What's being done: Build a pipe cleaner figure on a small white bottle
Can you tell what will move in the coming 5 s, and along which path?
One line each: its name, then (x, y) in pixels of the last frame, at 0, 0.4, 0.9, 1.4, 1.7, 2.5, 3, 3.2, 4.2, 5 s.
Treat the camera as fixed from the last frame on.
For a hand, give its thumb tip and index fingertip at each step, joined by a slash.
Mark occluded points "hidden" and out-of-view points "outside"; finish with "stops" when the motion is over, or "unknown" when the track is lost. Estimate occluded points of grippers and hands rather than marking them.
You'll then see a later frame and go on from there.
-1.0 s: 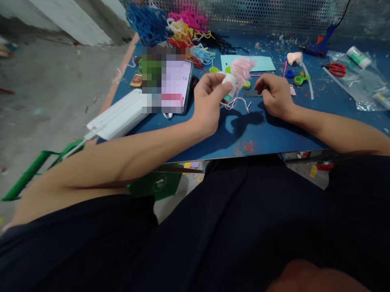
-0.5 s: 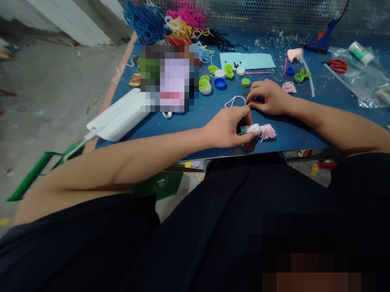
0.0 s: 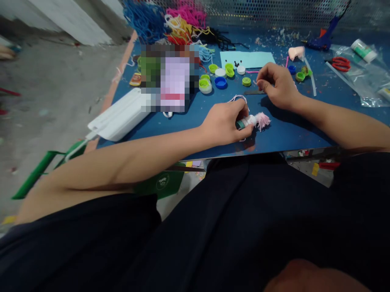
small white bottle with pink yarn hair: (252, 122) (243, 108) (243, 108) (242, 108) (243, 107) (242, 108) (242, 108) (244, 107) (252, 125) (252, 125)
long pale pink yarn strand: (238, 98) (238, 98) (238, 98) (238, 98) (238, 98) (238, 98) (238, 98) (238, 98) (246, 108) (246, 93)
left hand: (247, 126)/(245, 119) (242, 114)/(239, 106) (242, 115)/(239, 108) (243, 114)/(238, 108) (242, 115)/(239, 107) (244, 115)/(241, 109) (243, 114)/(241, 107) (242, 113)/(240, 107) (245, 110)/(250, 106) (253, 84)/(245, 85)
right hand: (252, 84)/(256, 86) (248, 109)/(251, 104) (248, 109)/(249, 106) (247, 111)/(250, 108) (249, 112)/(251, 109) (252, 112)/(248, 109) (252, 110)/(248, 108) (249, 108)/(248, 100) (267, 98)/(271, 91) (240, 102)/(251, 98)

